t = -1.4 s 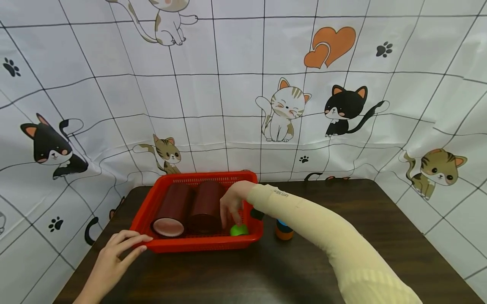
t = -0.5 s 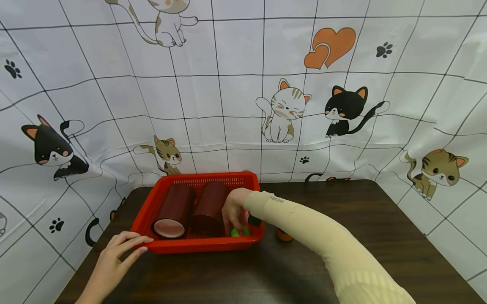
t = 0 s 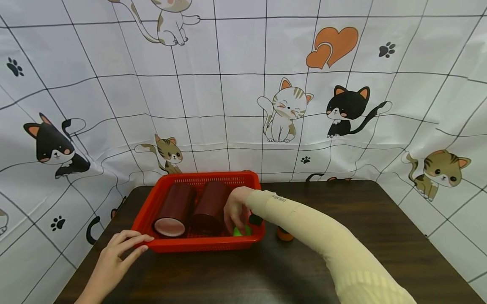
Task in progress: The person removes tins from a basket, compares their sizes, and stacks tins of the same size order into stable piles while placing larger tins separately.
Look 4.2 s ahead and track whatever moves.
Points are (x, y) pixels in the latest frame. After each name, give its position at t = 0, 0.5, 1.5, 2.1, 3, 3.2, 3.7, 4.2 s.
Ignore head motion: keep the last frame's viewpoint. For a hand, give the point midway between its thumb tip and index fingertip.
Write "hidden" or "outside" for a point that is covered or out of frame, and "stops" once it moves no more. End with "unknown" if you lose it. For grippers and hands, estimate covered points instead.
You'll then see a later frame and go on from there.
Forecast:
small green tin: (242, 231) (242, 230) (235, 216) (235, 210) (248, 198) (253, 197) (262, 194) (272, 197)
right hand: (235, 234) (235, 233) (228, 217) (228, 209) (244, 196) (250, 195) (259, 193) (267, 195)

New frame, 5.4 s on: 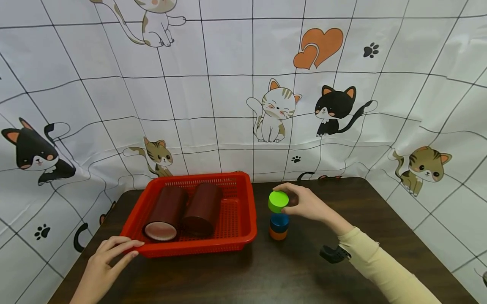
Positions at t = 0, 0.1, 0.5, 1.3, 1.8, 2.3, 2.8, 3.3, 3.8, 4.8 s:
small green tin: (279, 202) (279, 203) (279, 208) (279, 211) stops
right hand: (274, 200) (275, 201) (276, 206) (276, 209) (277, 210) (276, 211) (276, 210) (272, 205) (260, 194) (238, 185)

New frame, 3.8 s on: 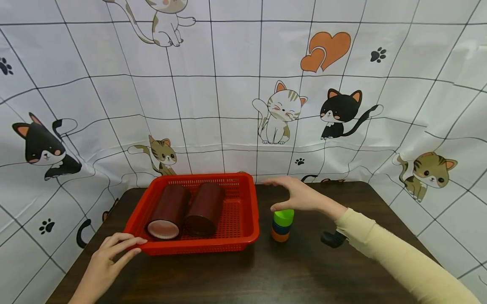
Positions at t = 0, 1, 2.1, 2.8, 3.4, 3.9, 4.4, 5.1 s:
right hand: (264, 195) (242, 185) (204, 187) (197, 203) (196, 215) (196, 220) (196, 224) (198, 224)

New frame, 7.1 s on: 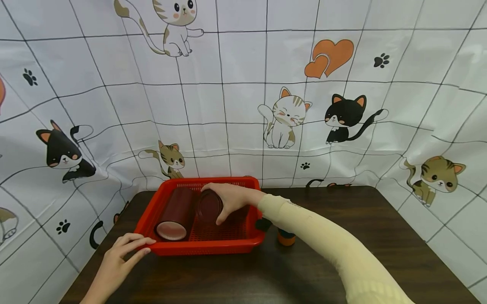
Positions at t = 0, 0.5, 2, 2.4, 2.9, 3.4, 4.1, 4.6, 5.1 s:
large maroon cylindrical tin: (219, 209) (220, 205) (233, 195) (245, 193) (261, 184) (279, 178) (306, 177) (326, 185) (332, 201)
right hand: (205, 206) (210, 198) (231, 180) (244, 178) (262, 166) (282, 159) (309, 157) (330, 168) (333, 184)

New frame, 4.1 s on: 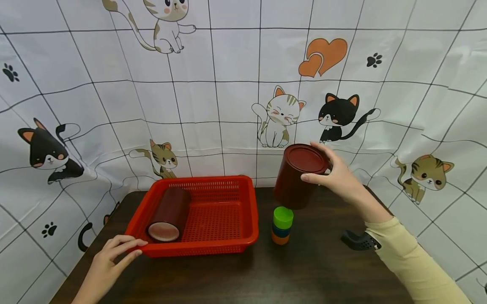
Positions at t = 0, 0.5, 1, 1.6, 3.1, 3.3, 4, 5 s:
large maroon cylindrical tin: (300, 177) (320, 184) (325, 200) (325, 212) (321, 222) stops
right hand: (303, 156) (323, 167) (327, 183) (325, 197) (322, 206) stops

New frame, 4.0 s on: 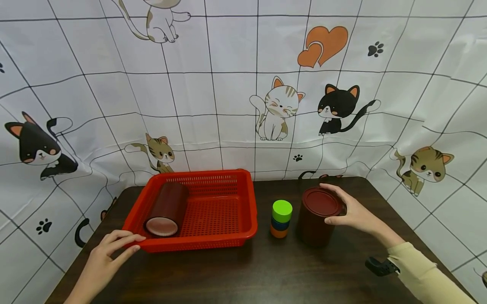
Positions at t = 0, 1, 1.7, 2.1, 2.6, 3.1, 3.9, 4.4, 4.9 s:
right hand: (319, 201) (320, 201) (320, 201) (320, 202) (319, 201) (310, 191) (273, 180) (254, 178) (232, 176)

